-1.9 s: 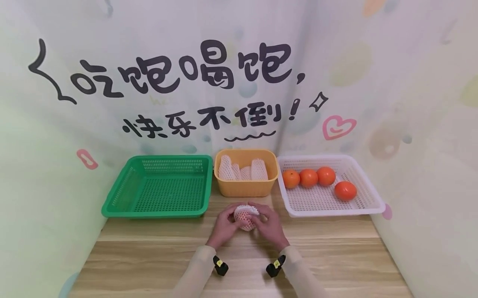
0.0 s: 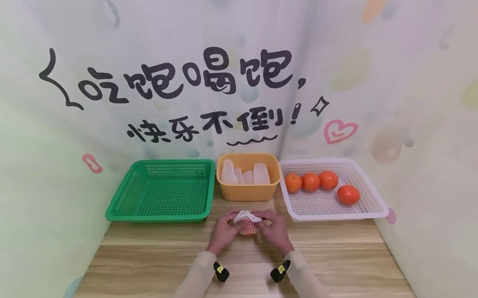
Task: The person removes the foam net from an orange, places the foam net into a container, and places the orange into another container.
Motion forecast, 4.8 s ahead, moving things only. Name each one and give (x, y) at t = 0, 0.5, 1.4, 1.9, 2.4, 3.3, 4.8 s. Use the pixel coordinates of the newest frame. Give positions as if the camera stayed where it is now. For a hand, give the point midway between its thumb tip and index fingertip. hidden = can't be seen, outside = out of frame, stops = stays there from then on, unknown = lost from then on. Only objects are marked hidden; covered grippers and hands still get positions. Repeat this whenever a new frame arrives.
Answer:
white foam net: (247, 221) (248, 219) (245, 198) (244, 173) (244, 166) (244, 175) (243, 174)
orange: (248, 227) (248, 229) (250, 227) (251, 227) (251, 227) (251, 227) (294, 189)
left hand: (247, 219) (245, 215) (240, 199) (238, 175) (239, 167) (238, 162) (268, 196)
right hand: (252, 216) (246, 219) (248, 225) (247, 225) (248, 225) (248, 224) (291, 188)

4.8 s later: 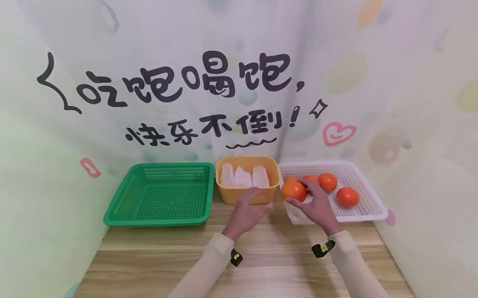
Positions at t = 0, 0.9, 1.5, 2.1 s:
orange: (294, 191) (320, 183) (325, 193) (324, 197)
left hand: (268, 199) (298, 219) stops
right hand: (290, 190) (315, 181) (320, 191) (320, 195)

